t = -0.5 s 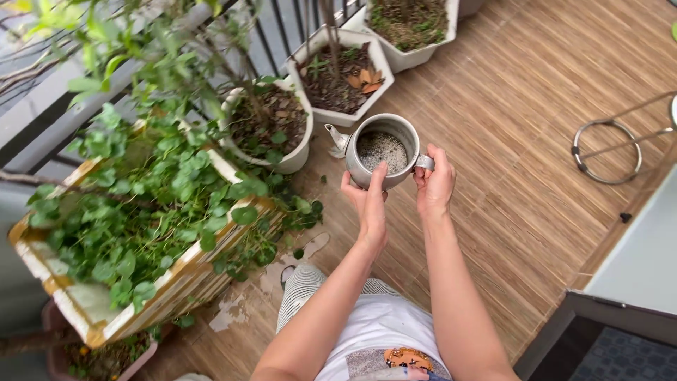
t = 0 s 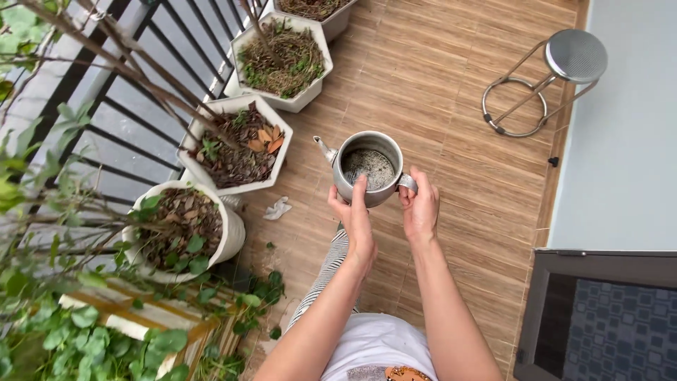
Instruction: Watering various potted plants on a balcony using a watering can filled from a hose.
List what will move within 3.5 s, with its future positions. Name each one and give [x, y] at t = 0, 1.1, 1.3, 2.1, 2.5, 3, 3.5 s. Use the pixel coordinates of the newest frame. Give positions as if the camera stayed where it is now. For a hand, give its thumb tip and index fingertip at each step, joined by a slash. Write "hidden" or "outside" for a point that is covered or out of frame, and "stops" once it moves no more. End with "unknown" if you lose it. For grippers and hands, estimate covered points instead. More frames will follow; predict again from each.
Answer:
metal watering can: [368, 168] outside outside outside outside outside outside
left hand: [366, 174]/[333, 186] outside outside outside outside outside outside
right hand: [412, 168]/[409, 184] outside outside outside outside outside outside

